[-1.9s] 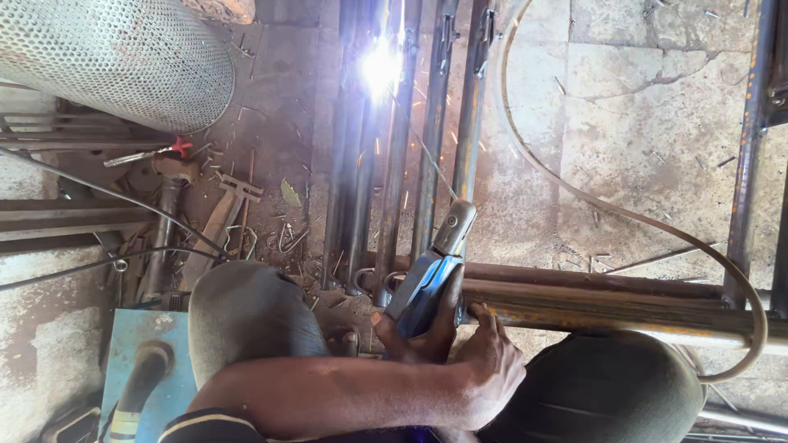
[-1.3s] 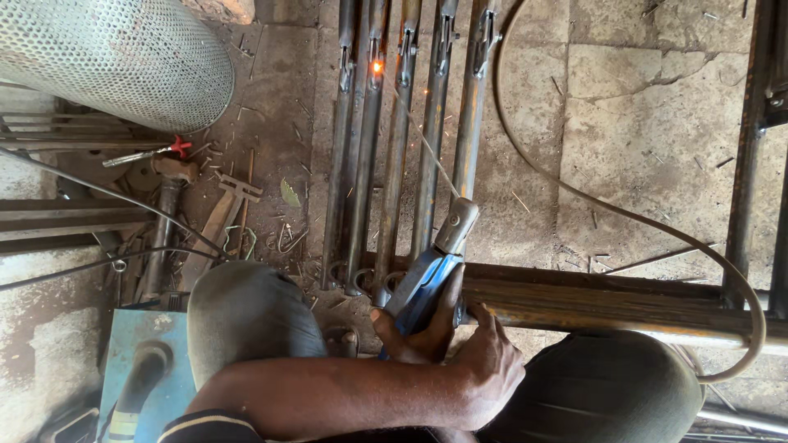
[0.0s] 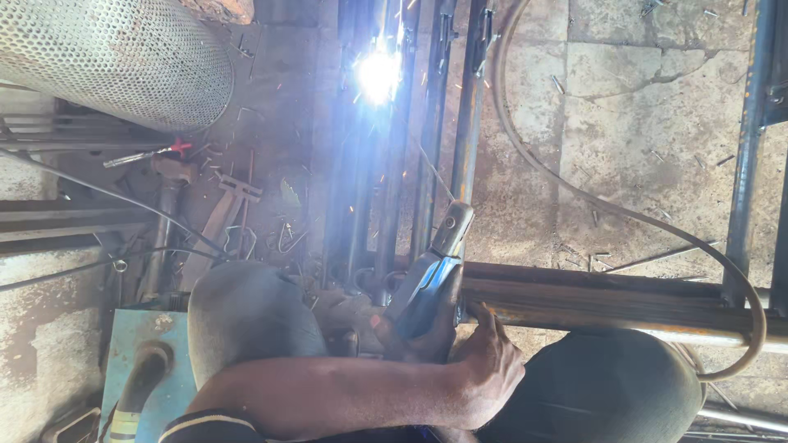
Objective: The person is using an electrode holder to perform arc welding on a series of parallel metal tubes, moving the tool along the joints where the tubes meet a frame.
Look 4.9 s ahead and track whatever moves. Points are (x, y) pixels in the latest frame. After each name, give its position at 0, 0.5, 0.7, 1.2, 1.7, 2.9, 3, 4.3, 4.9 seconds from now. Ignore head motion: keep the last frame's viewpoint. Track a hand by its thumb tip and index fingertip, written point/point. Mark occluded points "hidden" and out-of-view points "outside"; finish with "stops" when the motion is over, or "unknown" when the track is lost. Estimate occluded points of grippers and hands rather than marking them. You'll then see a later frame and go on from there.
left hand: (477, 387)/(482, 350) (484, 382)/(483, 348) (483, 385)/(484, 348) (482, 383)/(483, 348) (483, 384)/(487, 349) (482, 367)/(475, 345) (479, 353)/(472, 334) (483, 365)/(476, 345) (475, 358)/(472, 341)

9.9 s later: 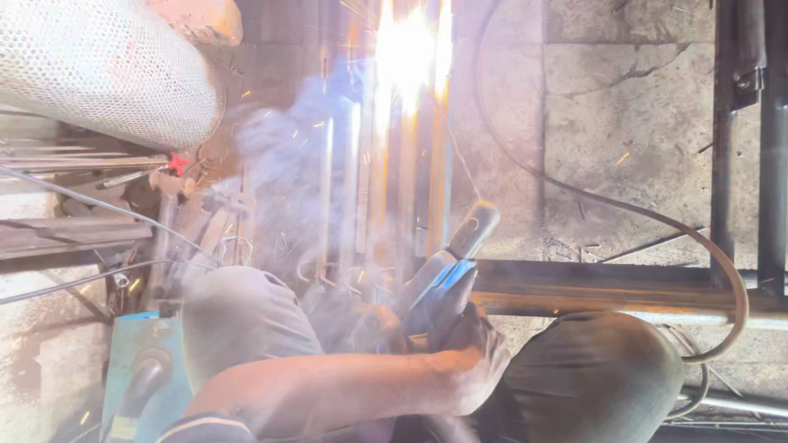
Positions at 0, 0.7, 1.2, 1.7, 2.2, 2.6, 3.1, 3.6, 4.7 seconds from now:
left hand: (480, 363)/(470, 339) (485, 362)/(475, 351) (481, 356)/(470, 343) (479, 355)/(469, 340) (474, 352)/(467, 337) (479, 350)/(468, 339) (486, 359)/(477, 339) (477, 353)/(470, 339) (472, 341)/(465, 335)

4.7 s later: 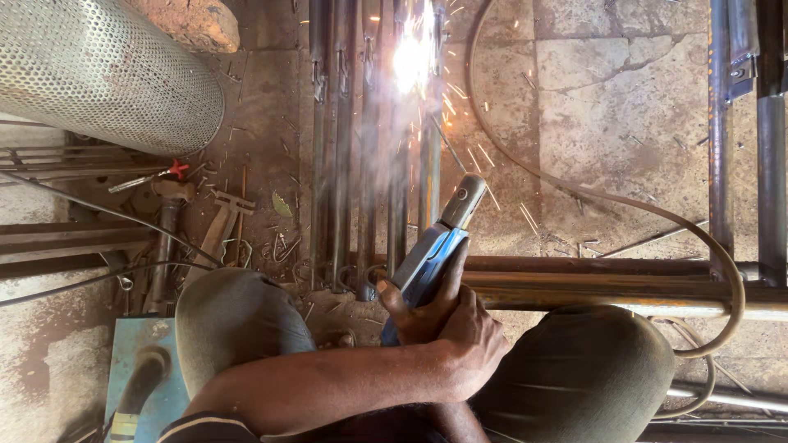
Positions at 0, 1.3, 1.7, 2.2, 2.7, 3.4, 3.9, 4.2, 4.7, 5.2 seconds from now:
blue electrode holder with welding rod: (435, 247) (433, 250) (453, 268) (484, 248) (488, 228) stops
left hand: (465, 340)/(459, 334) (462, 345)/(456, 332) (525, 417)/(524, 383) (407, 323)/(413, 290) (405, 307)/(417, 289) (401, 323)/(422, 297) (410, 320)/(428, 286) stops
right hand: (402, 277)/(492, 241) (395, 295)/(480, 254) (393, 299)/(477, 255) (444, 276)/(515, 234) (441, 260)/(518, 214) stops

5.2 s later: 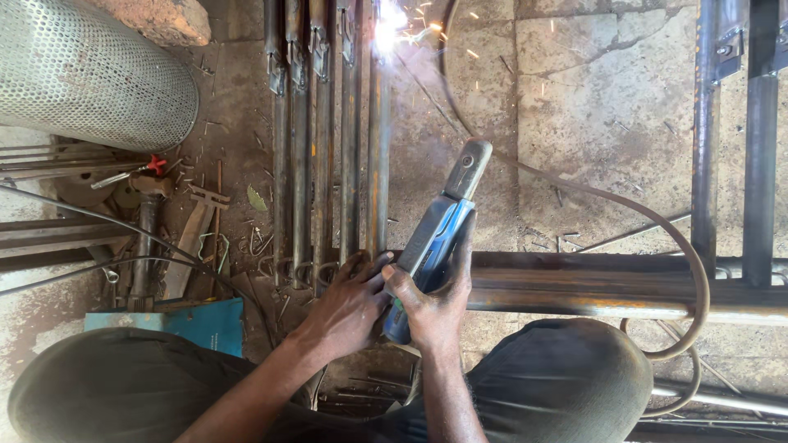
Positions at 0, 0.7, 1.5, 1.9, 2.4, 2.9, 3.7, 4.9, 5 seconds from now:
right hand: (391, 269)/(473, 216) (393, 273)/(471, 218) (386, 277)/(468, 220) (386, 277)/(464, 221) (386, 278)/(469, 221) (388, 281)/(468, 222) (383, 285)/(471, 229) stops

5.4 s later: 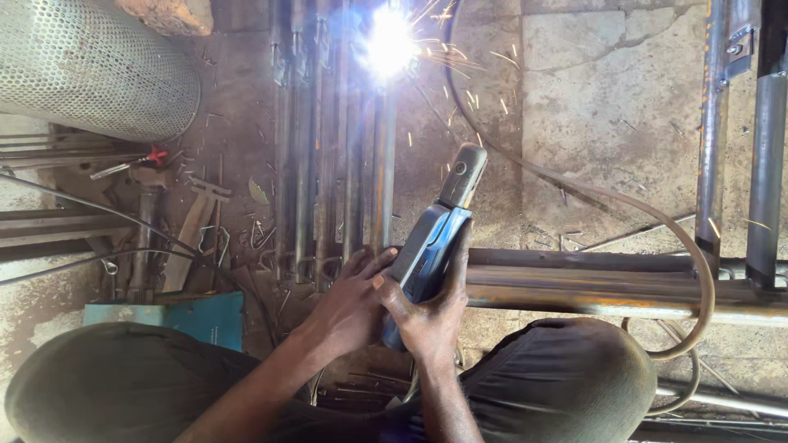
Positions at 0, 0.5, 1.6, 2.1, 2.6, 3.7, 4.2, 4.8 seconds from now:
blue electrode holder with welding rod: (436, 237) (441, 238) (470, 265) (442, 202) (311, 183) (306, 179) (328, 165) (326, 157)
steel tube with bracket and ring: (282, 116) (282, 116) (282, 116) (282, 116) (282, 116) (401, 71) (412, 83) (422, 74)
left hand: (388, 308)/(406, 281) (389, 308)/(404, 276) (265, 314)/(245, 261) unknown
right hand: (382, 282)/(470, 223) (380, 282)/(473, 227) (505, 303)/(464, 253) (384, 266)/(472, 210) (334, 237)/(308, 186) (319, 244)/(300, 176) (345, 230)/(320, 160) (341, 234)/(318, 148)

